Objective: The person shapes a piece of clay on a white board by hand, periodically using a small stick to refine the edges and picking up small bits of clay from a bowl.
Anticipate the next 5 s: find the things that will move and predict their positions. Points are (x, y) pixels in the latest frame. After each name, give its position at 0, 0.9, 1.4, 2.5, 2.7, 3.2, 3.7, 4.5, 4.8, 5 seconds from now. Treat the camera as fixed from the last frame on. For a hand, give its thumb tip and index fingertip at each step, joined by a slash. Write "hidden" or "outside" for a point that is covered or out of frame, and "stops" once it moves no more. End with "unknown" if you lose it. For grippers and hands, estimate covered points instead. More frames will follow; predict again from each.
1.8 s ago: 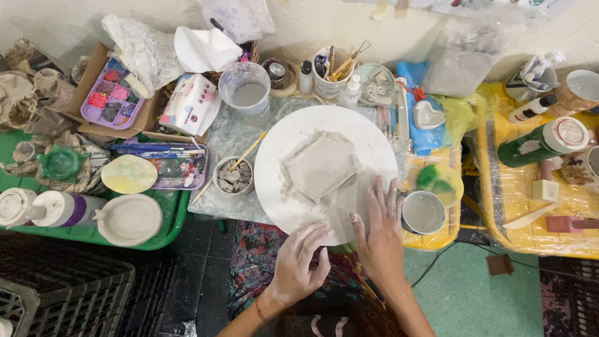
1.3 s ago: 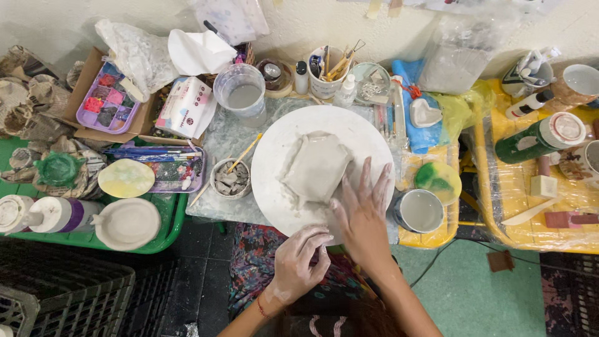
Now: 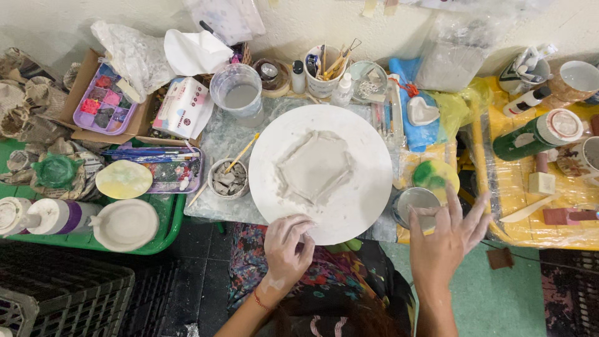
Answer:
gray hexagonal clay piece: (314, 168) (317, 168) (317, 168) (320, 169) (321, 170) (322, 174) (322, 176) (326, 173) (322, 173) (320, 172)
left hand: (306, 232)/(311, 223) (314, 235)/(316, 228) (308, 233)/(314, 225) (294, 242)/(302, 235) (287, 226)/(288, 209) (292, 231)/(294, 230) (289, 231)/(290, 229) (292, 227)/(290, 223) (303, 249)/(311, 250) (288, 222)/(278, 195)
right hand: (409, 214)/(421, 220) (313, 219)/(340, 181) (324, 221)/(331, 183) (314, 221)/(310, 179) (311, 207)/(316, 168) (305, 211)/(304, 174) (317, 213)/(320, 172) (309, 222)/(315, 180) (316, 212)/(328, 170) (307, 206)/(317, 166)

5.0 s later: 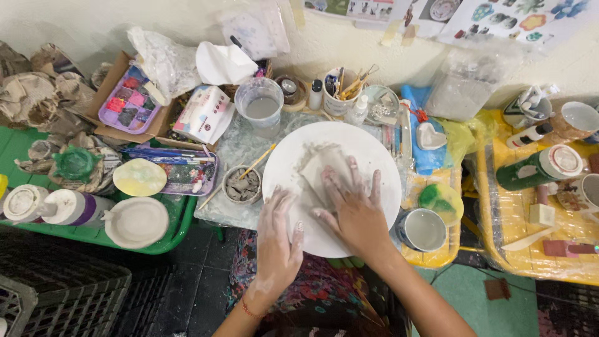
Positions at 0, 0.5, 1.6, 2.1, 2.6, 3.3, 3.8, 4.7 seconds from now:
left hand: (298, 225)/(290, 198) (298, 236)/(302, 225) (290, 232)/(291, 222) (296, 228)/(282, 196) (302, 228)/(291, 195) (303, 234)/(291, 197) (304, 241)/(290, 205) (292, 226)/(278, 195)
right hand: (316, 212)/(327, 173) (300, 210)/(311, 168) (321, 233)/(316, 196) (328, 229)/(340, 185) (305, 210)/(311, 164) (327, 226)/(334, 180) (300, 230)/(310, 179) (300, 232)/(307, 186)

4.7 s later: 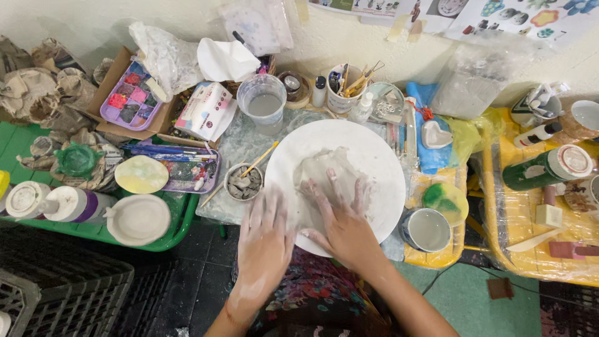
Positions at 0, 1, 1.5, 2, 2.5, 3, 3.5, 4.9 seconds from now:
left hand: (294, 226)/(280, 195) (295, 217)/(293, 211) (261, 193)/(264, 187) (244, 178)/(237, 180) (230, 175)/(234, 167) (238, 177)/(235, 171) (242, 179)/(233, 180) (247, 204)/(240, 190)
right hand: (302, 233)/(309, 186) (339, 217)/(337, 187) (336, 212)/(337, 184) (334, 210)/(337, 182) (341, 207)/(352, 178) stops

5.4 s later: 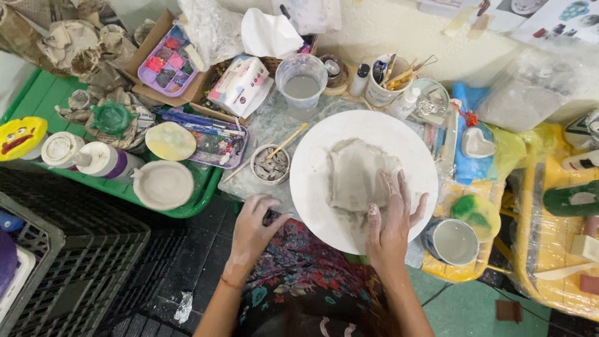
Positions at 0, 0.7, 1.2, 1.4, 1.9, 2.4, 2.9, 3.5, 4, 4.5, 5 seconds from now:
left hand: (286, 216)/(274, 203) (308, 202)/(311, 193) (313, 201)/(316, 186) (309, 197)/(311, 170) (317, 208)/(315, 172) (309, 213)/(306, 204) (296, 207)/(303, 191) (307, 209)/(310, 187) (319, 217)/(310, 189) (316, 225)/(314, 198) (326, 223)/(321, 191)
right hand: (374, 205)/(386, 178) (374, 196)/(371, 191) (348, 208)/(366, 174) (334, 220)/(352, 181) (336, 218)/(358, 180) (338, 209)/(365, 177) (330, 208)/(351, 175) (328, 217)/(374, 184) (344, 215)/(382, 184) (345, 227)/(371, 189) (344, 225)/(373, 185)

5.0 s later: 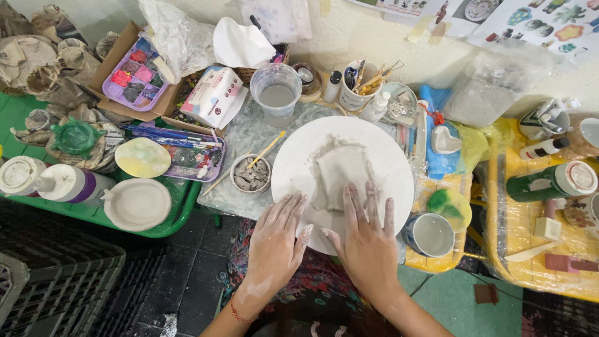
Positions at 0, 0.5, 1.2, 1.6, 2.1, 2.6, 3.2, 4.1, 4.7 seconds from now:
left hand: (309, 228)/(302, 197) (321, 240)/(322, 220) (314, 254)/(317, 231) (303, 224)/(291, 190) (301, 219)/(287, 185) (298, 228)/(292, 193) (296, 222)/(279, 186) (309, 223)/(298, 190) (300, 214)/(291, 178)
right hand: (326, 228)/(351, 187) (330, 223)/(351, 184) (329, 221)/(346, 183) (321, 221)/(340, 183) (320, 222)/(345, 185) (324, 221)/(344, 185) (320, 225)/(342, 190) (322, 212)/(342, 175) (312, 220)/(331, 179)

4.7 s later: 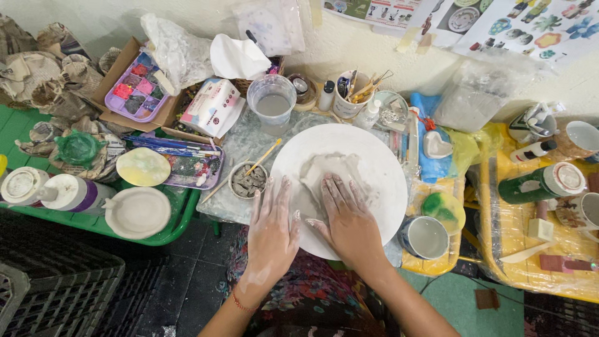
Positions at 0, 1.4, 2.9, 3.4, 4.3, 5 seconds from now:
left hand: (298, 216)/(288, 181) (300, 200)/(292, 163) (294, 222)/(289, 186) (301, 189)/(298, 156) (309, 170)/(314, 140) (308, 174)/(310, 143)
right hand: (309, 221)/(327, 182) (316, 213)/(337, 173) (356, 228)/(367, 190) (361, 239)/(360, 195) (345, 259)/(357, 206) (342, 242)/(366, 206)

